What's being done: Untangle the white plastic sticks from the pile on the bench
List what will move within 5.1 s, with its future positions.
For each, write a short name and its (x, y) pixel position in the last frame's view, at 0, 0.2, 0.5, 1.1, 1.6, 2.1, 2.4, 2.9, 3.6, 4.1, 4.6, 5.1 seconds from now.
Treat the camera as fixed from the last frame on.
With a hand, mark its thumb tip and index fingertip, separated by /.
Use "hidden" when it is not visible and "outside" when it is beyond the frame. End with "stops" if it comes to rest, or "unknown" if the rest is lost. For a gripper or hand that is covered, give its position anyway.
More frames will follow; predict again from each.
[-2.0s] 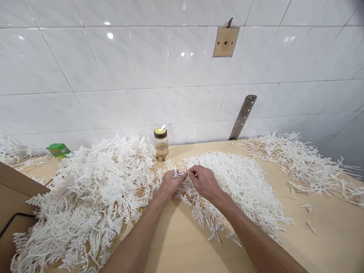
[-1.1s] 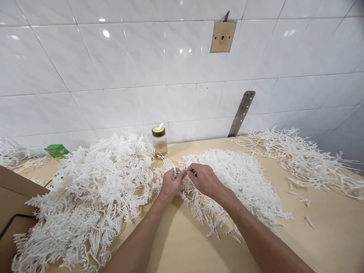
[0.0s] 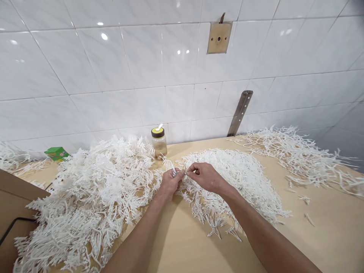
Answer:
left hand: (186, 170)/(181, 177) (187, 171)/(181, 178) (181, 168)/(177, 176) (178, 165)/(181, 170) (180, 166)/(182, 174) (190, 176)/(187, 178) (190, 176)/(186, 180) (186, 172)/(183, 175) stops
right hand: (189, 172)/(190, 177) (190, 173)/(191, 179) (189, 178)/(189, 183) (199, 169)/(198, 173) (190, 173)/(192, 178) (194, 168)/(195, 173) (192, 167)/(194, 171) (190, 171)/(191, 169) (192, 170)/(192, 175) (194, 169)/(192, 173) (192, 168)/(191, 170) (192, 171)/(191, 174)

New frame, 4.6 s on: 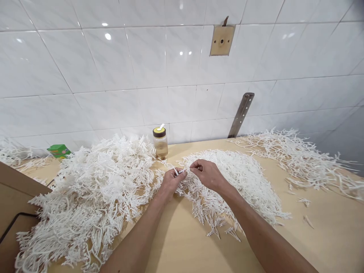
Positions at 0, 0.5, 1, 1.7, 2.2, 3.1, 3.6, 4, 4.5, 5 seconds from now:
right hand: (192, 168)/(191, 170) (193, 171)/(192, 174) (193, 170)/(191, 172) (195, 165)/(192, 167) (190, 170)/(191, 174) (194, 167)/(192, 168) (189, 171)/(189, 172) (191, 170)/(191, 174) (193, 171)/(191, 175) (200, 165)/(199, 166)

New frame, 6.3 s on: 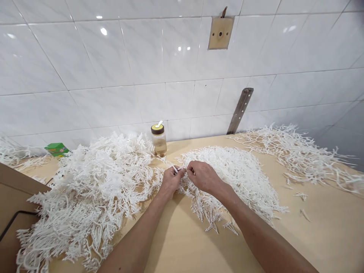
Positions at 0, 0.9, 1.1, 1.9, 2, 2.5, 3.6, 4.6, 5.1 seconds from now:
right hand: (191, 170)/(191, 175) (204, 161)/(202, 163) (202, 162)/(199, 163) (188, 170)/(186, 171) (189, 171)/(186, 170) (189, 171)/(187, 171) (190, 175)/(188, 174) (189, 177)/(188, 178) (191, 173)/(190, 174)

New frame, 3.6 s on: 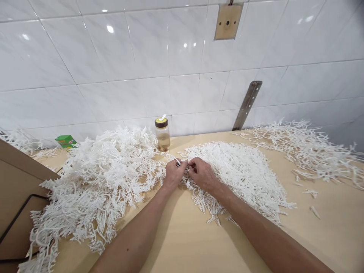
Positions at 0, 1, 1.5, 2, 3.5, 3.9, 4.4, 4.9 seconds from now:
right hand: (192, 168)/(190, 167) (191, 170)/(190, 171) (193, 166)/(193, 167) (200, 161)/(200, 163) (192, 166)/(189, 165) (192, 166)/(190, 166) (192, 168)/(191, 168) (200, 161)/(199, 163)

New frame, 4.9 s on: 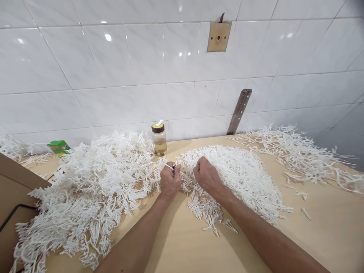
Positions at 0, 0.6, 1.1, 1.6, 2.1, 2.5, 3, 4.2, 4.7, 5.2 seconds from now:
tangled bunch of white plastic sticks: (175, 169) (173, 171) (167, 169) (163, 165) (164, 169) (171, 168) (172, 171) (185, 174) stops
left hand: (181, 165)/(179, 172) (172, 158)/(176, 165) (163, 155)/(169, 160) (168, 155)/(167, 157) (160, 154)/(168, 158) (170, 163)/(171, 156) (173, 162)/(177, 158) (186, 168)/(181, 174) (187, 169)/(184, 173) (188, 171)/(183, 172)
right hand: (197, 166)/(196, 168) (198, 163)/(193, 162) (186, 182)/(183, 182) (177, 186)/(175, 187) (183, 185)/(177, 179) (187, 179)/(182, 176) (172, 199)/(164, 201) (189, 164)/(191, 167) (186, 165)/(189, 167) (186, 169)/(190, 174)

